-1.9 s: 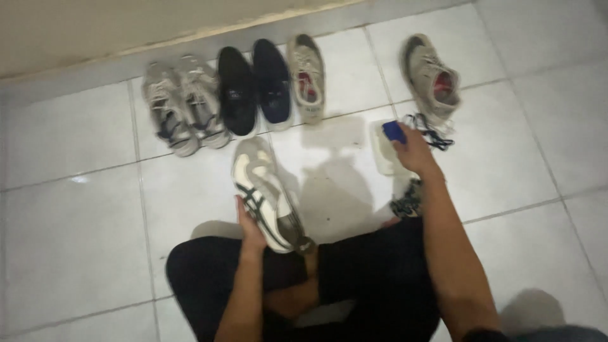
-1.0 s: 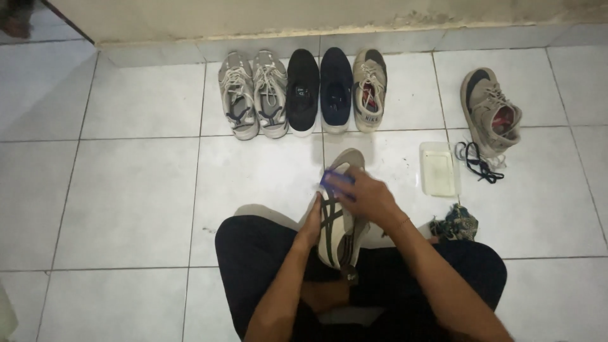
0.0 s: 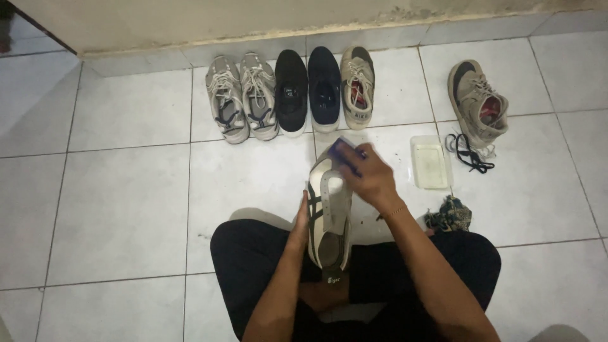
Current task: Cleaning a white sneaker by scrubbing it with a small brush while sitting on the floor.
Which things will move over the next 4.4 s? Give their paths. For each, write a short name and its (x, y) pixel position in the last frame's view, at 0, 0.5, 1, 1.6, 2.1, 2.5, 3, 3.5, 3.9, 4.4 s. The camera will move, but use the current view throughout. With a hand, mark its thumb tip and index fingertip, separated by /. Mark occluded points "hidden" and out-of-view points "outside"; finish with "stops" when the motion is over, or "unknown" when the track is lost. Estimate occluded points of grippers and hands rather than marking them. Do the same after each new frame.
small blue scrub brush: (348, 157) (353, 156) (353, 159) (350, 151) (342, 153) (321, 171) (320, 173) (332, 162) (328, 169) (331, 162)
left hand: (301, 187)/(304, 193) (303, 186)/(306, 190) (305, 189)/(310, 191) (315, 186)/(316, 194) (309, 180)/(316, 187) (303, 198)/(319, 189) (311, 205)/(318, 186) (310, 204)/(317, 183) (308, 202)/(317, 183) (318, 204)/(320, 185)
right hand: (341, 167)/(339, 146) (349, 168)/(345, 147) (351, 171)/(348, 148) (346, 160)/(346, 143) (339, 164)/(337, 144) (322, 187)/(307, 165) (321, 189)/(301, 169) (327, 177)/(326, 155) (325, 184)/(316, 159) (325, 173)/(318, 151)

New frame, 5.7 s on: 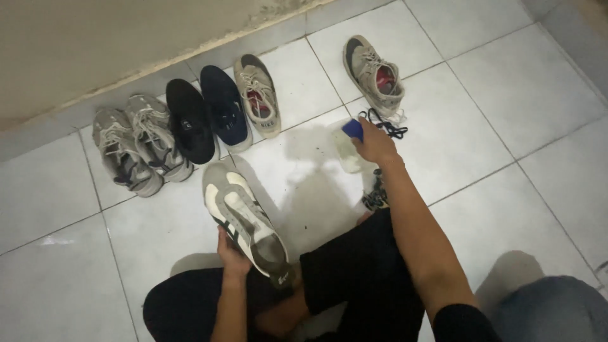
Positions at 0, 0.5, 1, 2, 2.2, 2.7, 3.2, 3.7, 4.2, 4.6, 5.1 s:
white sneaker with green stripes: (242, 220) (258, 228) (264, 236) (263, 230) (267, 238) (262, 264) (261, 257) (257, 234) (266, 245) (266, 259) (260, 254)
small blue scrub brush: (354, 131) (327, 141) (264, 176) (271, 196) (263, 178) (265, 214) (258, 248) (261, 270) (270, 251) (273, 254) (265, 307)
left hand: (217, 228)/(233, 216) (231, 224)/(261, 215) (232, 213)/(249, 212) (227, 214)/(239, 212) (229, 213)/(250, 217) (233, 210)/(254, 212) (221, 231)/(243, 228) (217, 242)/(240, 235) (219, 244)/(241, 236) (230, 235)/(253, 227) (230, 234)/(253, 224)
right hand: (353, 139)/(360, 118) (329, 150)/(329, 131) (265, 189)/(250, 162) (269, 206)/(265, 176) (264, 187)/(254, 156) (270, 228)/(246, 211) (260, 263)/(240, 238) (266, 287)/(252, 261) (277, 263)/(262, 246) (276, 270)/(259, 251) (265, 326)/(247, 315)

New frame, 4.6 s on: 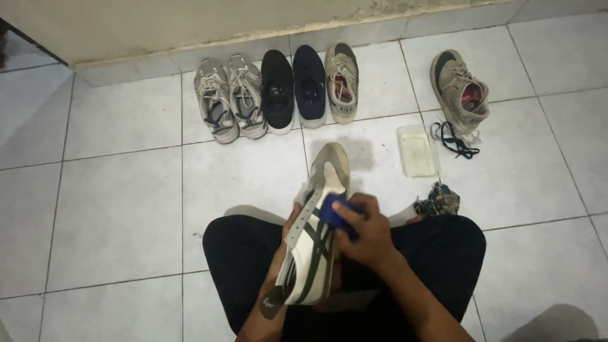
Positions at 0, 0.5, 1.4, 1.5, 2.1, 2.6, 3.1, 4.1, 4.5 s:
white sneaker with green stripes: (314, 228) (313, 220) (309, 231) (307, 234) (340, 226) (327, 217) (304, 208) (304, 215) (315, 222)
small blue scrub brush: (341, 215) (324, 255) (326, 231) (324, 241) (361, 230) (368, 215) (437, 154) (341, 228) (312, 219)
left hand: (293, 195)/(310, 198) (296, 193)/(313, 194) (301, 213)/(316, 212) (303, 211)/(318, 209) (330, 203)/(338, 202) (311, 203)/(341, 194) (278, 211)/(293, 206) (282, 213)/(294, 210) (283, 204)/(296, 209)
right hand: (337, 230)/(332, 207) (318, 271)/(310, 254) (320, 248)/(314, 226) (326, 255)/(316, 237) (355, 242)/(354, 218) (367, 222)/(365, 197) (435, 165)/(440, 144) (352, 234)/(343, 207) (317, 233)/(304, 205)

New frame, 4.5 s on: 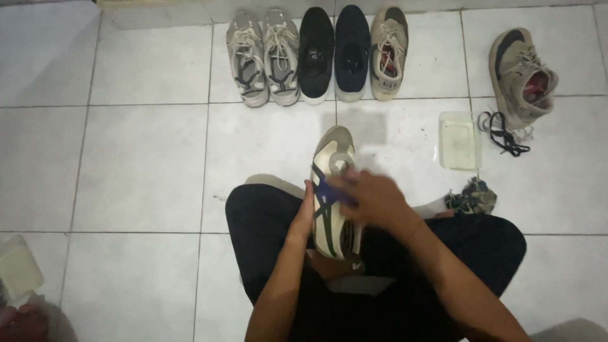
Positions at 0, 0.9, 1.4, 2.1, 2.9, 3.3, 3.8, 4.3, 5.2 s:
white sneaker with green stripes: (336, 196) (344, 209) (347, 208) (348, 210) (347, 206) (345, 206) (346, 206) stops
small blue scrub brush: (336, 193) (346, 164) (343, 178) (346, 200) (342, 191) (348, 197) (336, 197) (357, 175) (360, 172)
left hand: (306, 172)/(317, 179) (340, 205)/(335, 184) (350, 213)/(344, 188) (358, 224)/(352, 185) (354, 216)/(341, 185) (355, 214)/(342, 179) (354, 216)/(345, 176) stops
right hand: (340, 207)/(330, 177) (343, 177)/(339, 150) (344, 193)/(334, 171) (355, 213)/(338, 195) (345, 206)/(331, 180) (343, 212)/(339, 185) (335, 212)/(326, 186) (356, 190)/(356, 165) (356, 187)/(353, 162)

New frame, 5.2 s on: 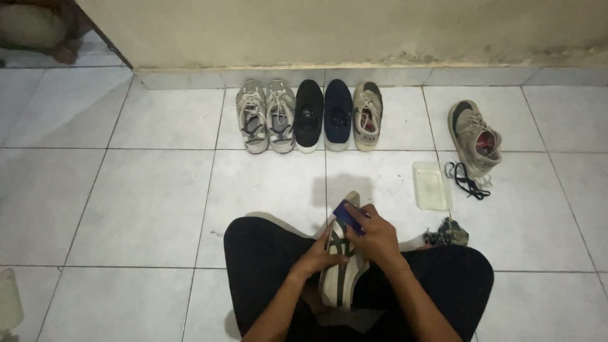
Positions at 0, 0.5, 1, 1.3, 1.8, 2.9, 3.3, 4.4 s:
small blue scrub brush: (351, 217) (343, 222) (342, 222) (348, 215) (350, 216) (389, 217) (390, 215) (348, 221)
left hand: (351, 260)/(338, 222) (347, 263)/(343, 229) (347, 266)/(336, 227) (348, 269)/(336, 226) (345, 269)/(338, 228) (335, 258)/(335, 224) (332, 258)/(334, 228) (343, 265)/(337, 228)
right hand: (348, 230)/(344, 207) (344, 234)/(340, 213) (343, 233)/(333, 213) (346, 227)/(338, 205) (349, 227)/(339, 204) (397, 220)/(384, 200) (396, 218)/(386, 198) (348, 235)/(340, 214)

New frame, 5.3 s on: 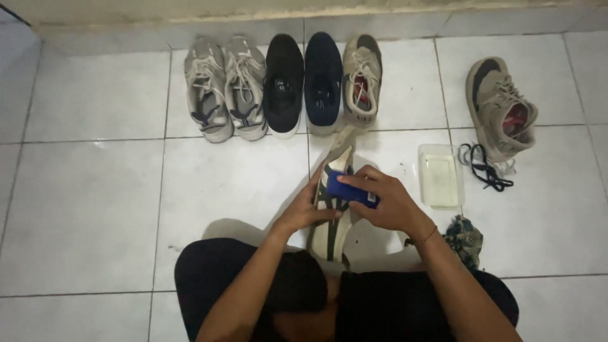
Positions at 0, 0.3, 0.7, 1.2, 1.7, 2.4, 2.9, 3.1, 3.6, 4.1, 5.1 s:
small blue scrub brush: (352, 188) (354, 185) (363, 175) (354, 191) (352, 192) (460, 161) (345, 193) (356, 177) (377, 162) stops
left hand: (340, 218)/(326, 162) (345, 213)/(327, 160) (346, 214)/(329, 161) (351, 212)/(333, 160) (354, 211)/(333, 159) (352, 205)/(330, 157) (345, 214)/(328, 166) (348, 213)/(328, 168) (348, 223)/(334, 174) stops
right hand: (350, 200)/(339, 175) (351, 199)/(338, 176) (358, 189)/(351, 162) (352, 205)/(340, 184) (351, 203)/(339, 185) (457, 175)/(468, 145) (338, 206)/(331, 181) (347, 188)/(343, 160) (369, 173)/(366, 144) (373, 164)/(375, 138) (368, 174)/(367, 148)

